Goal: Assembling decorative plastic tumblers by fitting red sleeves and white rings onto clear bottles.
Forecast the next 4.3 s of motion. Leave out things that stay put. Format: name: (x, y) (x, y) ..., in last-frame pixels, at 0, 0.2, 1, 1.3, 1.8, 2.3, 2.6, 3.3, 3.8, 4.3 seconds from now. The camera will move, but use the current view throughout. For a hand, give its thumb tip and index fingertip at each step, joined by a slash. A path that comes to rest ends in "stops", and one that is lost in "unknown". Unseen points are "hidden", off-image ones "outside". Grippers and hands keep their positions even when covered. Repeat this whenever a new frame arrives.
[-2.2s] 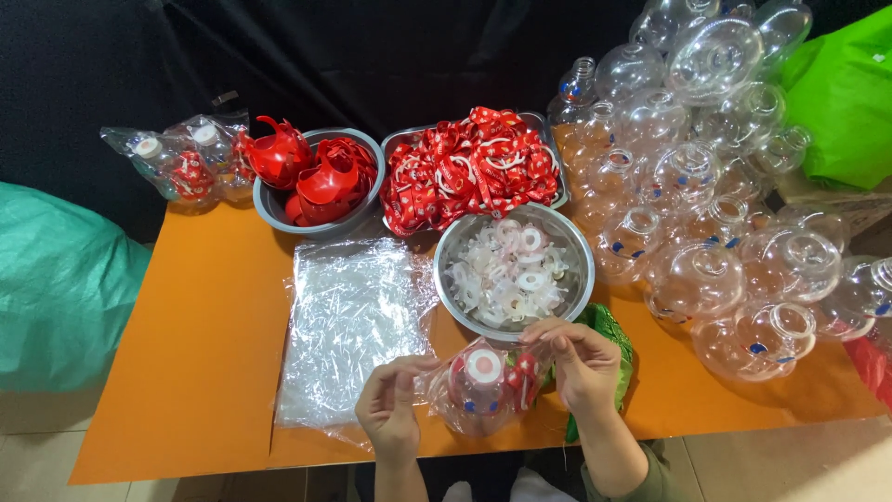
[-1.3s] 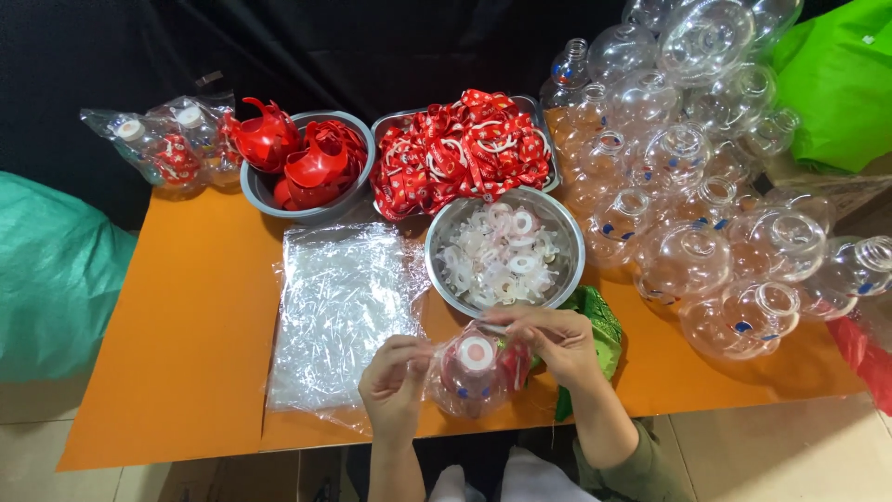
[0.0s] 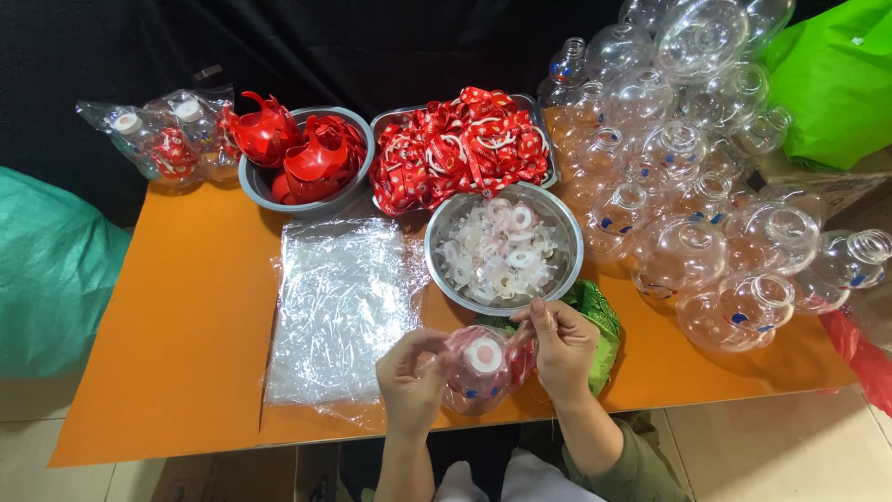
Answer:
left hand: (455, 354)/(447, 338) (441, 341)/(442, 342) (431, 342)/(429, 331) (481, 360)/(476, 331) (470, 338)/(466, 324) (452, 327)/(453, 335) (447, 328)/(448, 336) (436, 340)/(412, 315) (397, 353)/(376, 323) (418, 372)/(390, 340)
right hand: (535, 305)/(518, 320) (538, 302)/(518, 322) (490, 343)/(487, 335) (490, 332)/(486, 331) (486, 323)/(483, 323) (482, 322)/(481, 327) (478, 321)/(484, 327) (475, 323)/(492, 320) (476, 332)/(463, 335) (484, 334)/(469, 341)

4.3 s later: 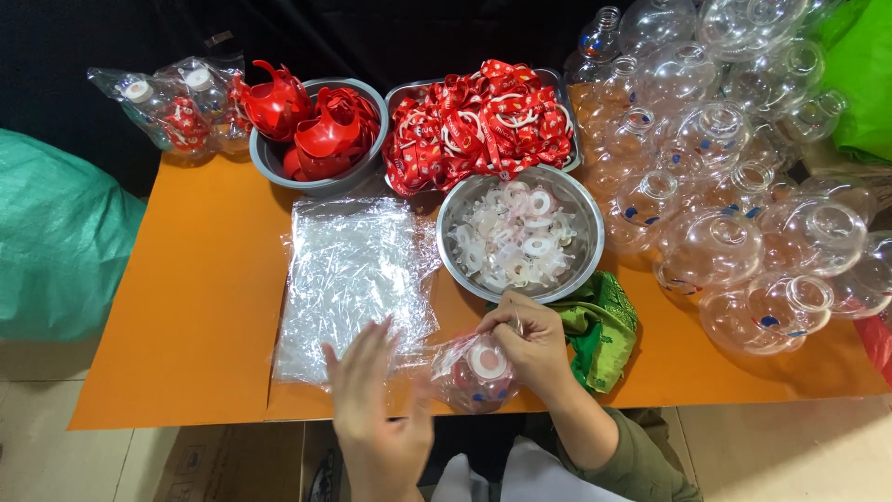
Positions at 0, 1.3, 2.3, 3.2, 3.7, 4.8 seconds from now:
clear bottle with red strap in plastic bag: (478, 374) (499, 368) (499, 369) (495, 370) stops
left hand: (426, 369)/(398, 333) (495, 385)/(487, 319) (488, 388)/(482, 324) (479, 382)/(472, 321) (485, 388)/(482, 331) (441, 370)/(436, 349)
right hand: (497, 327)/(480, 334) (502, 326)/(497, 300) (568, 315)/(573, 301) (550, 364)/(536, 314) (556, 371)/(557, 364) (548, 342)/(535, 332)

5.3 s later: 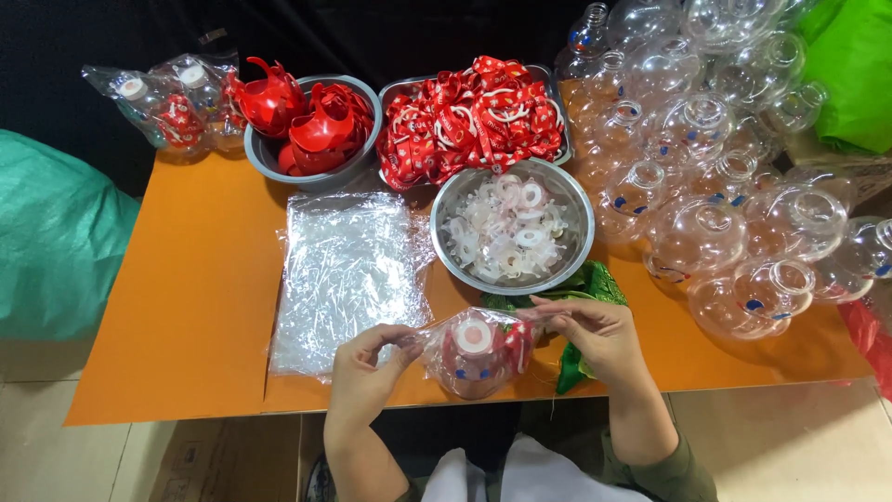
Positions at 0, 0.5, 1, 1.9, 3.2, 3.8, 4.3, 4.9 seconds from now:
clear bottle with red strap in plastic bag: (475, 353) (477, 355) (479, 356) (477, 355) (474, 353) (477, 351) (472, 333) (328, 313)
left hand: (422, 348)/(418, 335) (449, 352)/(457, 334) (451, 354)/(456, 320) (401, 355)/(396, 344) (412, 349)/(413, 343) (458, 373)/(445, 334) (448, 356)/(434, 318) (300, 334)/(278, 300)
right hand: (553, 321)/(536, 310) (522, 336)/(507, 323) (524, 340)/(507, 311) (539, 326)/(523, 315) (555, 321)/(547, 315) (514, 366)/(504, 336) (489, 353)/(495, 321) (344, 339)/(347, 320)

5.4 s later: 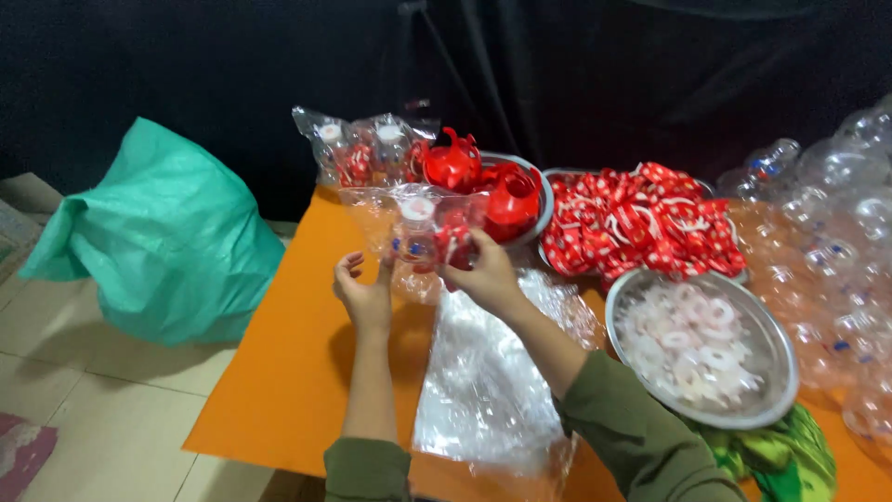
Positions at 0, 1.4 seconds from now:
clear bottle with red strap in plastic bag: (425, 241) (383, 176)
left hand: (393, 257)/(360, 258) (419, 248)/(390, 209)
right hand: (430, 270)/(449, 244) (397, 197)/(418, 169)

